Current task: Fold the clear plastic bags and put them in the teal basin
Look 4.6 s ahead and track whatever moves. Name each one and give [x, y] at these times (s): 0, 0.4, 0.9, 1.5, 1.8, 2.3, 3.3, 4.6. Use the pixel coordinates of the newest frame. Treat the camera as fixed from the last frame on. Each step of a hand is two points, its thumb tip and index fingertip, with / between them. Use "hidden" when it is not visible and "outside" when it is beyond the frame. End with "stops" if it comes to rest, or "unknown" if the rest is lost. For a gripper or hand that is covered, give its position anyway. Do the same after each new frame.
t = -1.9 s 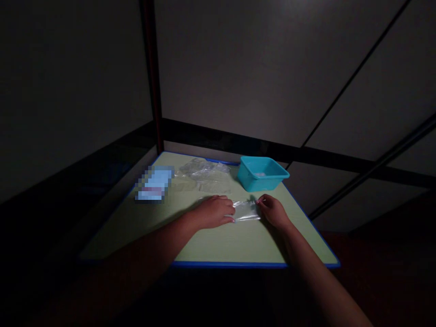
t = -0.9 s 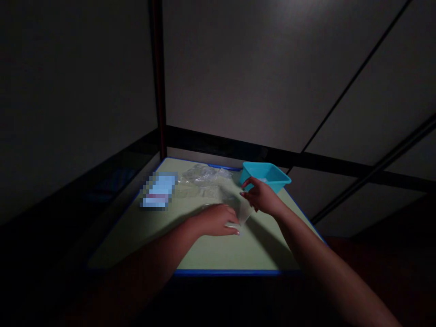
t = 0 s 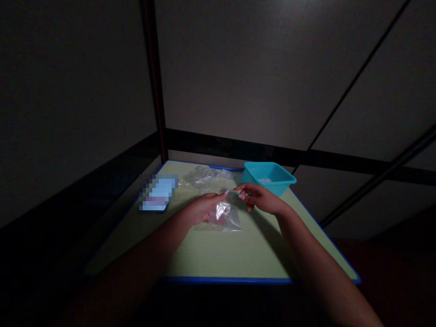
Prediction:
left hand: [228, 191]/[226, 201] [231, 206]/[226, 204] [227, 207]/[220, 206] [218, 210]/[217, 207] [217, 214]/[215, 213] [218, 211]/[210, 213] [218, 204]/[211, 208] [210, 198]/[205, 202]
right hand: [240, 198]/[236, 192] [236, 205]/[229, 204] [232, 202]/[228, 206] [229, 212]/[227, 210] [228, 212]/[233, 214] [229, 208]/[233, 212] [228, 204]/[228, 207] [227, 206]/[229, 211]

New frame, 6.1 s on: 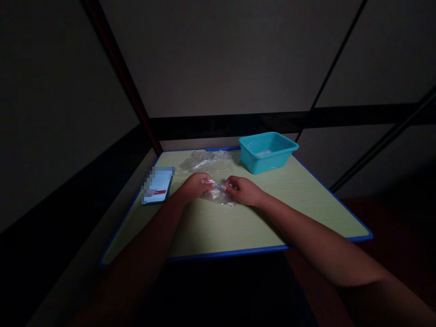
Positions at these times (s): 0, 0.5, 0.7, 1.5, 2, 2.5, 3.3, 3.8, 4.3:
clear plastic bag: [219, 193] [220, 193] [221, 195] [229, 198] [237, 205] [241, 212] [249, 217] [249, 214] [247, 211]
left hand: [216, 185]/[210, 188] [218, 180]/[215, 179] [220, 178]/[217, 179] [219, 188]/[216, 191] [226, 203]/[231, 183] unknown
right hand: [223, 189]/[226, 188] [232, 203]/[225, 194] [230, 211]/[228, 206] [251, 212]/[245, 211] [258, 213]/[250, 215] [266, 217]/[250, 218] [263, 214]/[254, 215] [261, 210]/[252, 210] [258, 206]/[254, 203]

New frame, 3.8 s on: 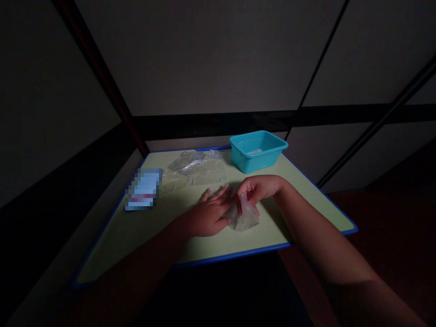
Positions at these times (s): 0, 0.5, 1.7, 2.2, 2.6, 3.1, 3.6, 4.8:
clear plastic bag: [241, 215] [238, 212] [222, 206] [221, 207] [218, 207] [218, 208] [218, 207] [213, 209]
left hand: [229, 221]/[242, 199] [231, 229]/[244, 209] [221, 193]/[216, 200] [212, 193]/[210, 201] [210, 196]/[205, 203] [207, 193]/[203, 201] [207, 187]/[203, 189] [216, 183]/[204, 197]
right hand: [253, 211]/[244, 211] [250, 207]/[246, 204] [227, 201]/[228, 199] [238, 217]/[229, 208] [232, 208]/[226, 200] [231, 205]/[226, 199] [230, 205]/[228, 200] [222, 226]/[227, 227]

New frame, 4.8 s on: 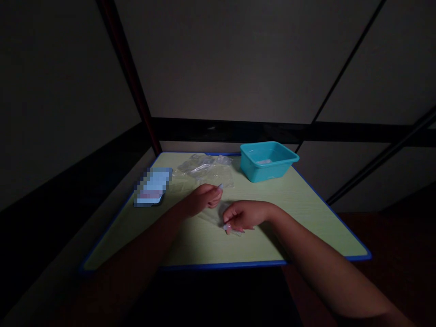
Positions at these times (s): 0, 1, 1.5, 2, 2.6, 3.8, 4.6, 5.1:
clear plastic bag: [219, 214] [217, 196] [215, 201] [215, 199] [219, 197] [223, 193] [223, 197] [224, 198]
left hand: [225, 189]/[212, 201] [213, 209]/[203, 214] [206, 214]/[209, 211] unknown
right hand: [227, 233]/[232, 235] [227, 211]/[220, 206] [225, 220]/[213, 206] [225, 227]/[211, 203] [234, 251]/[211, 203] [224, 200]/[228, 183] [229, 197]/[228, 181] [230, 195]/[228, 179]

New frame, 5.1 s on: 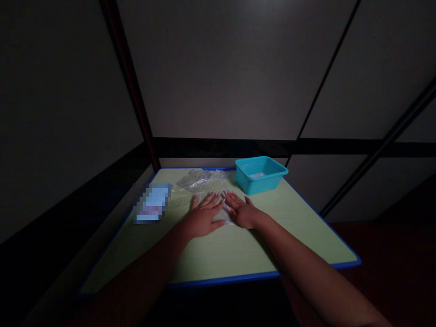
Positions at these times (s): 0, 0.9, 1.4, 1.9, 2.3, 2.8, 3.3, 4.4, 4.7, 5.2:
left hand: [225, 221]/[226, 201] [220, 218]/[223, 205] [223, 220]/[225, 206] [224, 221]/[226, 204] [222, 228]/[219, 200] [217, 213]/[213, 193] [236, 227]/[235, 205] [221, 214]/[218, 195] [226, 220]/[229, 203] [227, 216]/[229, 203]
right hand: [228, 208]/[225, 193] [239, 183]/[229, 194] [243, 181]/[238, 204] [237, 189]/[237, 212] [233, 211]/[234, 207] [221, 228]/[224, 198] [228, 237]/[223, 201] [237, 195]/[234, 190] [242, 182]/[238, 192] [235, 193]/[241, 199]

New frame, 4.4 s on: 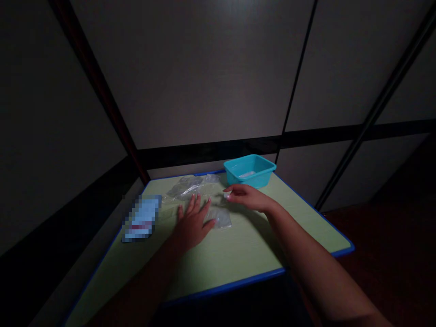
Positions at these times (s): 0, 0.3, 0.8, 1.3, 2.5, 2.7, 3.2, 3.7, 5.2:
left hand: [213, 219]/[209, 201] [219, 225]/[221, 207] [220, 221]/[222, 207] stops
right hand: [226, 199]/[224, 194] [230, 184]/[228, 195] [226, 197]/[233, 201] [222, 216]/[233, 206] [224, 209]/[235, 201] [226, 207]/[236, 198] [227, 219]/[234, 203] [226, 197]/[231, 200] [228, 211]/[231, 215]

